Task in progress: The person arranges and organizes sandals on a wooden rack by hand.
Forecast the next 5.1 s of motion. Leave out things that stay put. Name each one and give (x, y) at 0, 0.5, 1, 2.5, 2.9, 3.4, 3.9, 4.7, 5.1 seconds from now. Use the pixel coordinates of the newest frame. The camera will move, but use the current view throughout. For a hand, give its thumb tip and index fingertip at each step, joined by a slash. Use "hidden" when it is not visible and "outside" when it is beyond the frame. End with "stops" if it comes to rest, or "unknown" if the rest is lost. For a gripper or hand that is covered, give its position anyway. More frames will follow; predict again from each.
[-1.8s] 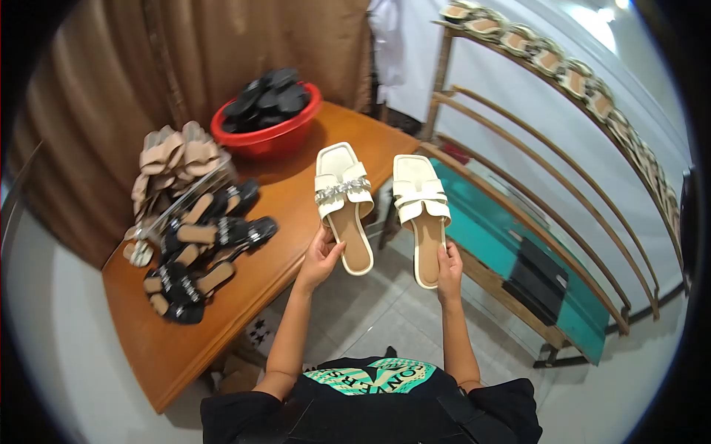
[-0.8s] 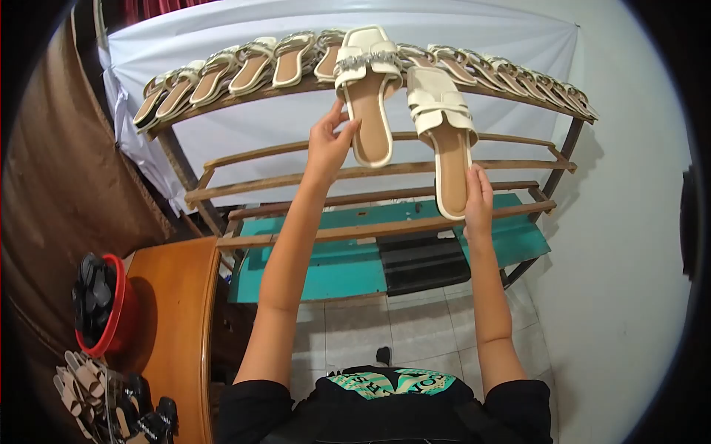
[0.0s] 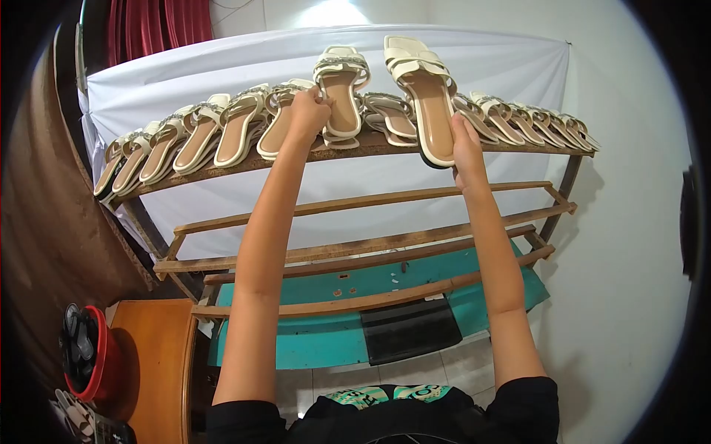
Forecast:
cream slide sandal with rhinestone strap: (341, 91) (338, 101) (343, 103) (342, 102) (344, 103) (342, 103) (343, 105) (343, 111) (343, 111)
cream slide sandal with black heel: (425, 100) (408, 95) (401, 88) (395, 110) stops
left hand: (331, 101)/(315, 87) (330, 107)/(322, 112) (332, 109)/(328, 117) (366, 122)/(352, 109) (366, 125)/(348, 110) (366, 124)/(353, 116) (367, 125)/(351, 115) (375, 136)/(355, 120) (358, 186)/(341, 168)
right hand: (459, 114)/(441, 115) (436, 102)/(423, 104) (423, 90)/(416, 97) (401, 103)/(413, 112) (382, 128)/(411, 104) (390, 124)/(409, 101) (388, 134)/(415, 101) (403, 143)/(430, 108) (402, 186)/(417, 160)

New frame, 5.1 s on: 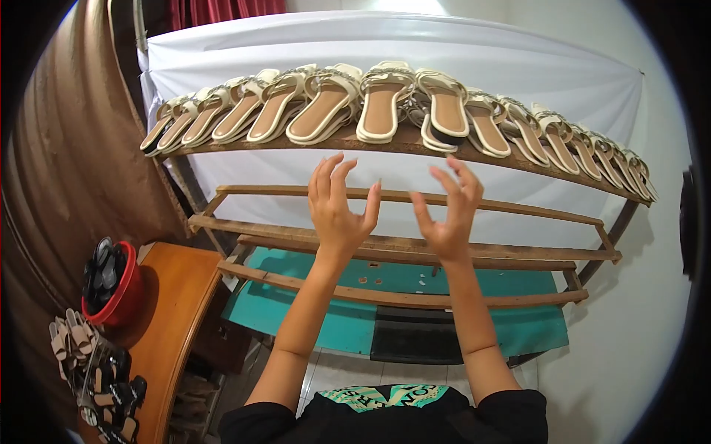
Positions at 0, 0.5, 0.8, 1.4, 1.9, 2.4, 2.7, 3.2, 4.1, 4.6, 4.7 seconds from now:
cream slide sandal with rhinestone strap: hidden hidden (88, 417) (88, 417) (88, 417) (88, 417) (88, 417) (88, 417) (77, 412) (68, 404) (67, 402)
left hand: (372, 184)/(354, 163) (247, 314)/(230, 305) (190, 392)/(176, 387) outside unknown
right hand: (418, 194)/(437, 169) (275, 298)/(269, 282) (207, 365)/(197, 353) (131, 439)/(120, 431) outside (97, 434)/(91, 430) (91, 427)/(83, 420) (97, 428)/(95, 422) (93, 424)/(88, 418) (77, 417)/(72, 405) (75, 412)/(73, 406)

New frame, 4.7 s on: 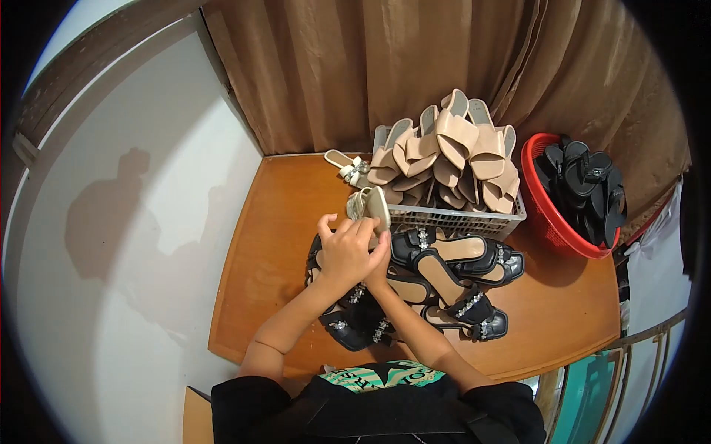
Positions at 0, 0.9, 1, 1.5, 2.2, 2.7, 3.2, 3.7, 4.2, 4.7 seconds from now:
cream slide sandal with rhinestone strap: (370, 210) (372, 267) (373, 267) (373, 264) (395, 280) (404, 289) (404, 291) (439, 331) (483, 442) outside
cream slide sandal with rhinestone strap: (349, 169) (349, 168) (350, 169) (337, 192) (361, 265) (362, 278) (361, 285) (378, 319) (449, 410) outside
left hand: (382, 235)/(374, 230) (352, 190)/(338, 176) (352, 187)/(340, 170) (354, 195)/(342, 187) (365, 276)/(358, 261) (349, 303)/(345, 296) (353, 319)/(355, 308) (363, 361)/(366, 345) (412, 436)/(422, 422) outside
right hand: (364, 238)/(371, 223) (383, 261)/(381, 252) (384, 261)/(381, 252) (385, 259)/(382, 250) (404, 270)/(407, 260) (410, 311)/(426, 295) (393, 327)/(396, 321) (430, 367)/(427, 357) outside outside

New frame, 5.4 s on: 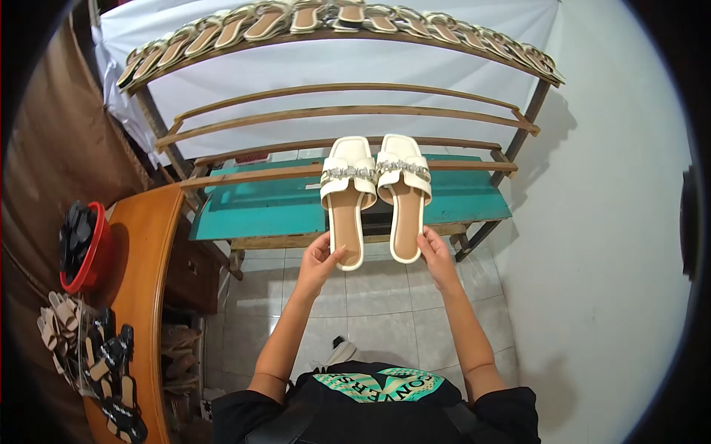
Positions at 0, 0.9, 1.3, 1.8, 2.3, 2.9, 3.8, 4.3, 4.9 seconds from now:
cream slide sandal with rhinestone strap: (405, 196) (438, 16) (438, 12) (436, 11) (433, 12) (436, 9) (427, 7) (419, 11) (419, 14)
cream slide sandal with rhinestone strap: (348, 201) (390, 16) (378, 5) (378, 8) (379, 11) (380, 7) stops
left hand: (345, 249)/(343, 232) (388, 28)/(378, 18) (384, 10)/(382, 8) (383, 13)/(381, 11) (386, 13)/(382, 11) (387, 8)/(381, 6) (391, 15)/(387, 16) (397, 17)/(386, 18) (414, 31)/(402, 16)
right hand: (419, 235)/(410, 229) (452, 32)/(443, 33) (451, 25)/(442, 26) (450, 22)/(440, 24) (446, 21)/(437, 23) (448, 18)/(439, 21) (435, 16)/(427, 18) (427, 19)/(426, 15) (427, 24)/(426, 21)

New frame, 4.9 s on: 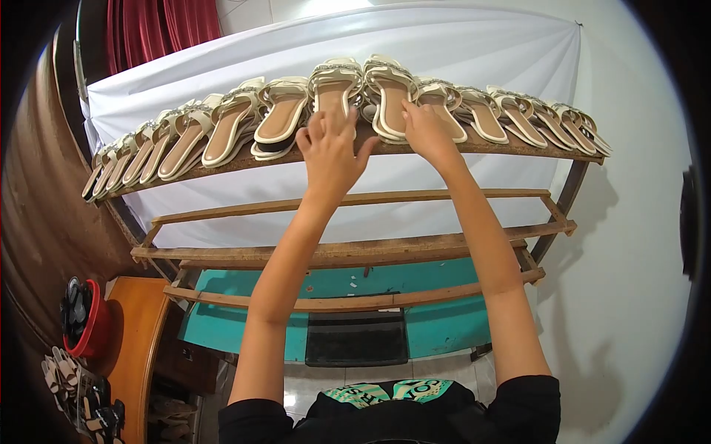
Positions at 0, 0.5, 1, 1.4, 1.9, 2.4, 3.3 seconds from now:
left hand: (376, 139)/(352, 114) (389, 146)/(375, 126) (386, 151)/(371, 122) (376, 190)/(366, 162) (292, 320)/(271, 308) outside outside
right hand: (405, 113)/(406, 105) (392, 131)/(405, 112) (392, 138)/(408, 112) (414, 183)/(429, 154) (307, 310)/(301, 296) (222, 432)/(208, 424) outside

